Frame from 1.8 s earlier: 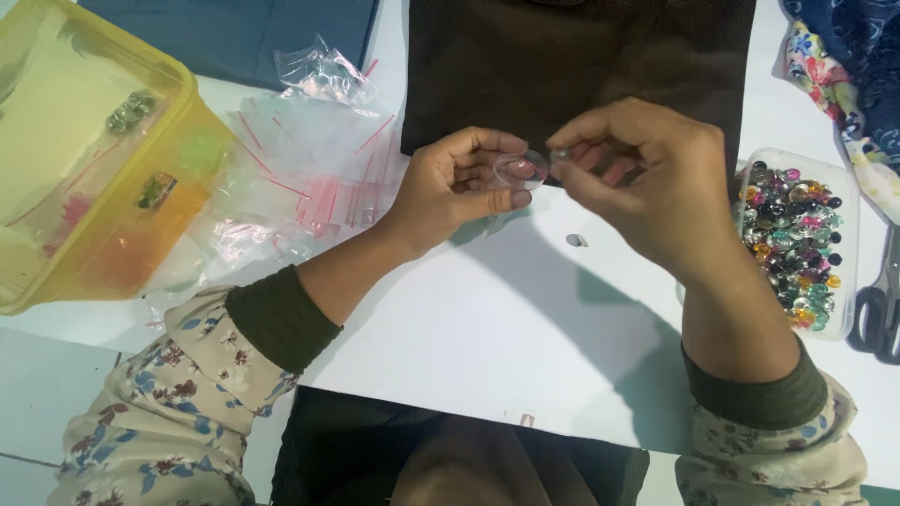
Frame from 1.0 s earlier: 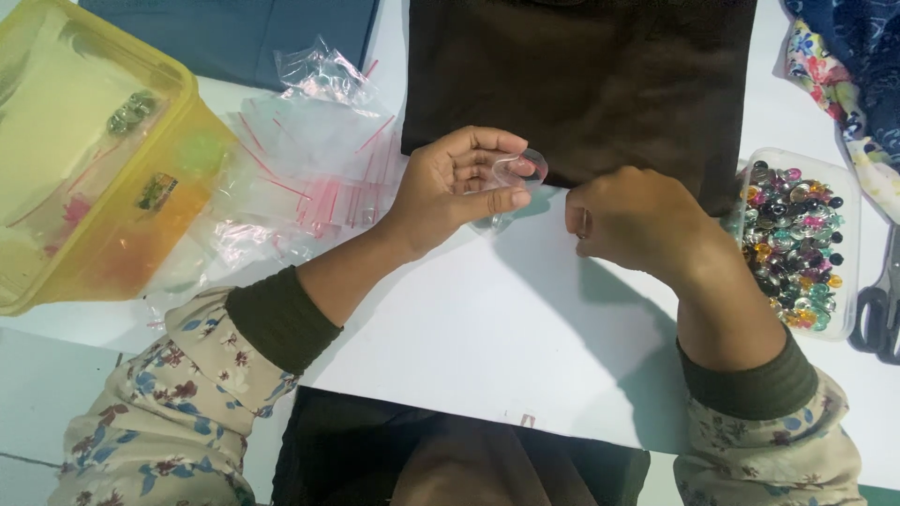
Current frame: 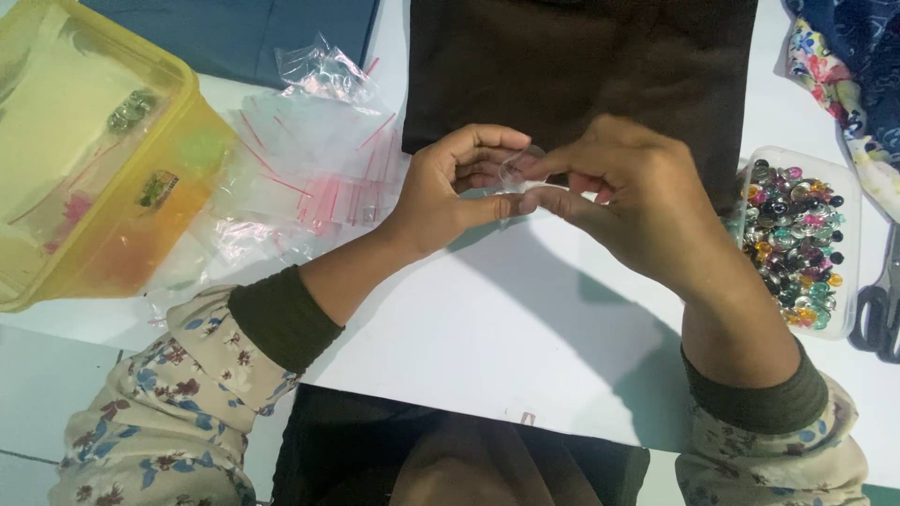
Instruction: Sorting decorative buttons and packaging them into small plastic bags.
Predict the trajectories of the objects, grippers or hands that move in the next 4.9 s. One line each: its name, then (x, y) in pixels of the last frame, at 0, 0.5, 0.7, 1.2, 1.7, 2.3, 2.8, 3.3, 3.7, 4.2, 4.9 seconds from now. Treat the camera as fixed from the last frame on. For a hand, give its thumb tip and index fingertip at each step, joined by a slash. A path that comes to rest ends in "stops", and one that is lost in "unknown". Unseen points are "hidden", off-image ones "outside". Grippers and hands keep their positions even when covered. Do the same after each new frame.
small clear zip bag: (515, 188) (520, 187) (527, 187) (491, 206) (256, 257) (56, 109) (110, 137) (108, 128) (104, 115) hidden hidden
left hand: (531, 208)/(524, 145) (518, 181)/(520, 139) (511, 164)/(515, 152) (505, 210)/(499, 180) (312, 291)/(282, 271) (30, 78)/(29, 81) (70, 127)/(76, 121) (95, 94)/(126, 94) (503, 173)/(524, 170) (769, 207)/(803, 222) (731, 210)/(750, 230)
right hand: (530, 197)/(524, 173) (535, 192)/(548, 186) (535, 182)/(550, 143) (507, 181)/(505, 171) (255, 241)/(228, 193) (97, 93)/(81, 114) (152, 116)/(160, 121) (157, 74)/(101, 85) (560, 189)/(555, 178) (872, 215)/(855, 199) (826, 245)/(825, 219)

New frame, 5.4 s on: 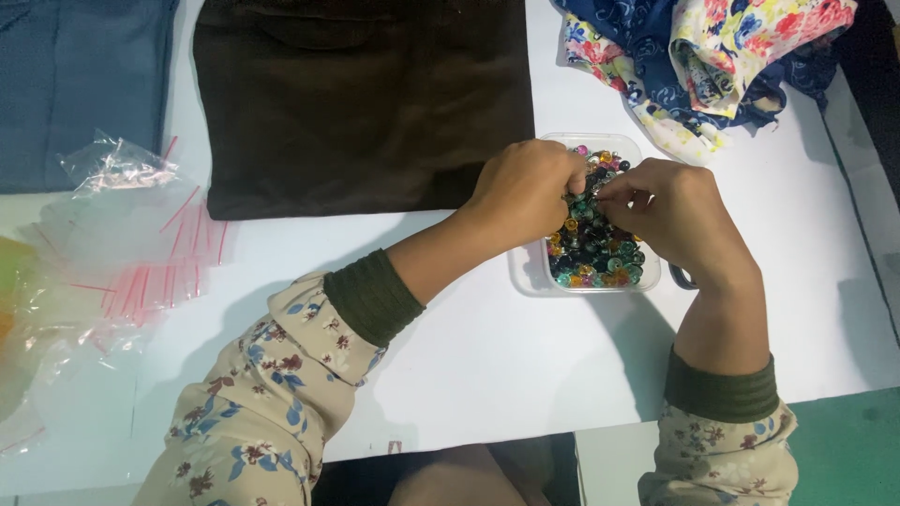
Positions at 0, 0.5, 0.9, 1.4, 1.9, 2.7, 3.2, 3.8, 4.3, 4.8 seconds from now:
left hand: (542, 197)/(576, 196) (551, 198)/(569, 193) (547, 198)/(568, 195) (548, 198)/(566, 190) (566, 208)/(566, 206) (569, 185)/(557, 181) (567, 188)/(557, 182) (572, 197)/(562, 190) (573, 201)/(570, 194) (574, 200)/(574, 195)
right hand: (610, 205)/(598, 199) (565, 217)/(561, 202) (559, 220)/(560, 203) (561, 227)/(557, 209) (592, 214)/(591, 197) (608, 182)/(594, 161) (592, 197)/(582, 176) (607, 213)/(588, 192) (628, 229)/(626, 205) (615, 250)/(599, 239)

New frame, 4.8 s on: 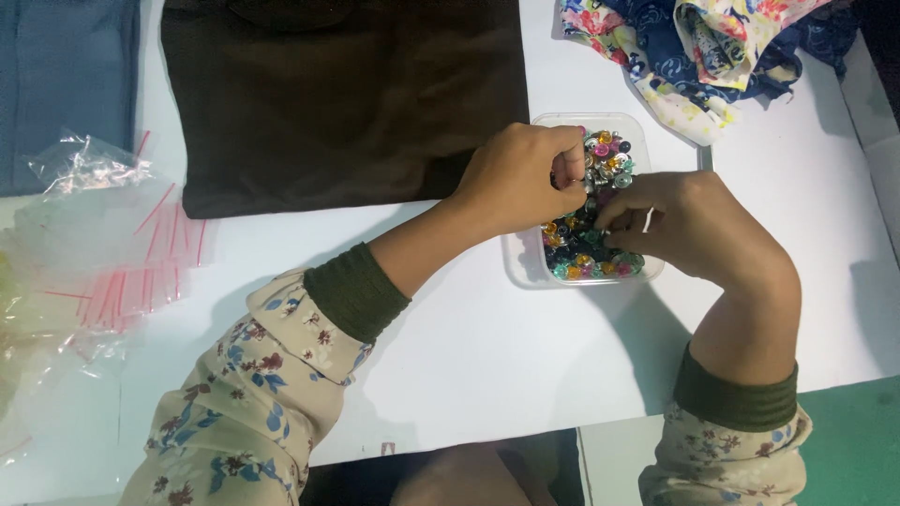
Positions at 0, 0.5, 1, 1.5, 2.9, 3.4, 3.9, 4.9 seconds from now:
smoky gray button: hidden (614, 184) (599, 174) hidden hidden (402, 223) stops
left hand: (571, 188)/(570, 182) (590, 180)/(598, 171) (593, 169)/(597, 151) (438, 225)/(433, 204) (418, 210)/(436, 196) (591, 169)/(606, 151) (599, 206)/(606, 198) (588, 192)/(606, 188)
right hand: (616, 239)/(599, 228) (624, 192)/(621, 180) (603, 173)/(601, 158) (435, 235)/(431, 222) (485, 179)/(459, 176) (642, 154)/(620, 152) (639, 183)/(627, 159) (632, 194)/(625, 183)

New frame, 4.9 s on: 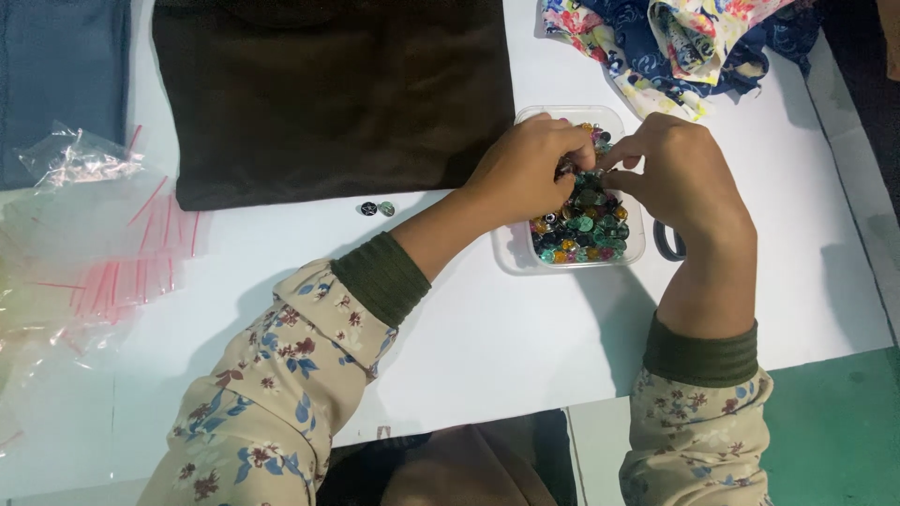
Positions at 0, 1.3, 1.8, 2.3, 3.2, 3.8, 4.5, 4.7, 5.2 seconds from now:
smoky gray button: hidden hidden hidden hidden (412, 206) (378, 219) (384, 218) stops
left hand: (564, 176)/(581, 171) (579, 225)/(577, 228) (588, 227)/(601, 221) (584, 222)/(581, 220) (370, 214)/(370, 209) (348, 227)/(349, 207) (384, 223)/(385, 202) (445, 230)/(450, 210) (565, 259)/(570, 236)
right hand: (607, 180)/(600, 169) (595, 149)/(605, 113) (608, 165)/(605, 146) (618, 219)/(609, 212) (417, 215)/(408, 210) (384, 214)/(368, 208) (414, 199)/(392, 192) (538, 130)/(514, 125) (597, 263)/(574, 213)

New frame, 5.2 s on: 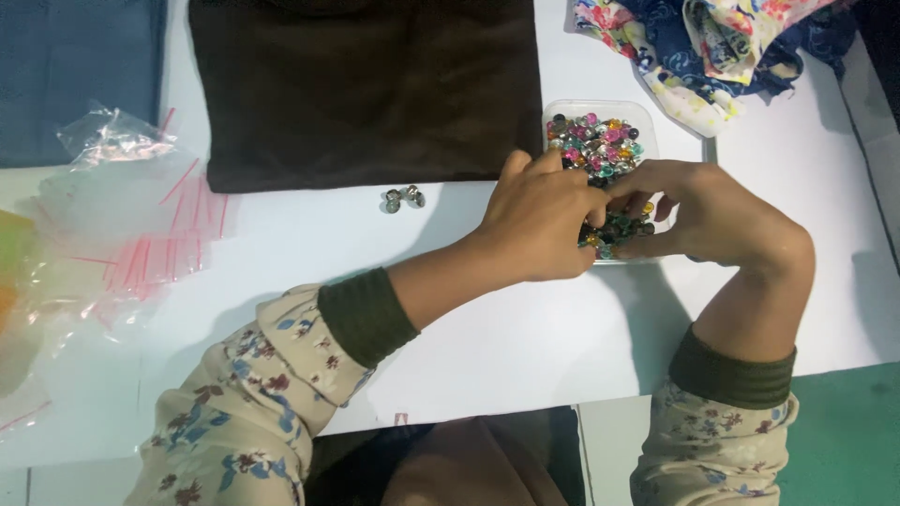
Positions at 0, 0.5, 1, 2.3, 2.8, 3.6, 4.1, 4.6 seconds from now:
smoky gray button: hidden hidden hidden hidden (583, 187) (399, 209) (401, 215) (393, 209)
left hand: (591, 250)/(596, 227) (595, 209)/(598, 197) (590, 189)/(597, 183) (591, 180)/(582, 191) (573, 180)/(564, 191) (378, 210)/(375, 212) (380, 216)/(376, 217) (384, 218)/(374, 209)
right hand: (624, 255)/(603, 205) (622, 215)/(599, 188) (622, 191)/(607, 163) (615, 230)/(612, 215) (609, 204)/(613, 203) (415, 204)/(421, 204) (412, 209)/(418, 211) (415, 216)/(418, 207)

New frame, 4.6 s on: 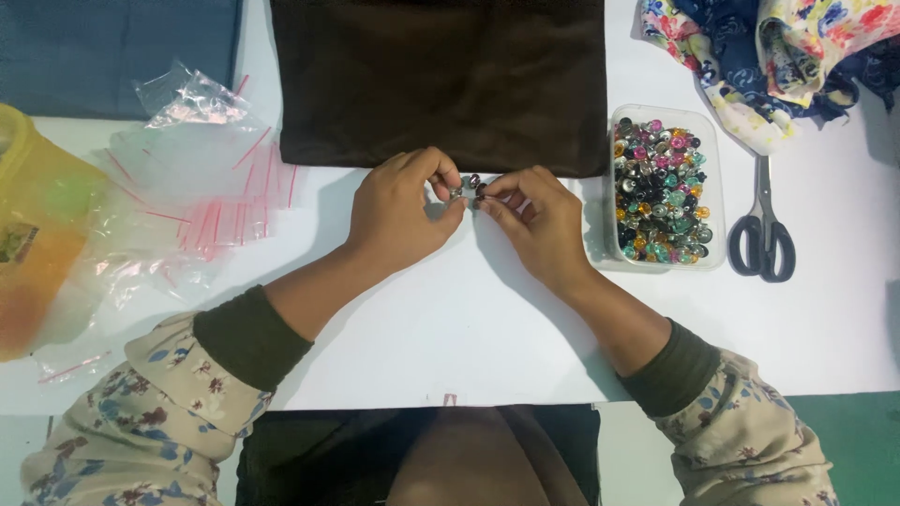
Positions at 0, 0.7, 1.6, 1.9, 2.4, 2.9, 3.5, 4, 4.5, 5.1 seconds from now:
left hand: (459, 201)/(453, 190) (615, 201)/(634, 191) (657, 179)/(657, 164) (653, 178)/(653, 174) (663, 152)/(677, 152) (587, 153)/(598, 156) (460, 219)/(464, 214) (434, 200)/(447, 188) (179, 144)/(175, 114) (167, 192)/(184, 142)
right hand: (484, 202)/(489, 193) (684, 168)/(689, 160) (679, 194)/(682, 186) (677, 192)/(678, 184) (691, 172)/(685, 168) (615, 171)/(609, 179) (489, 218)/(484, 208) (485, 206)/(488, 199) (237, 280)/(229, 280) (217, 189)/(171, 152)

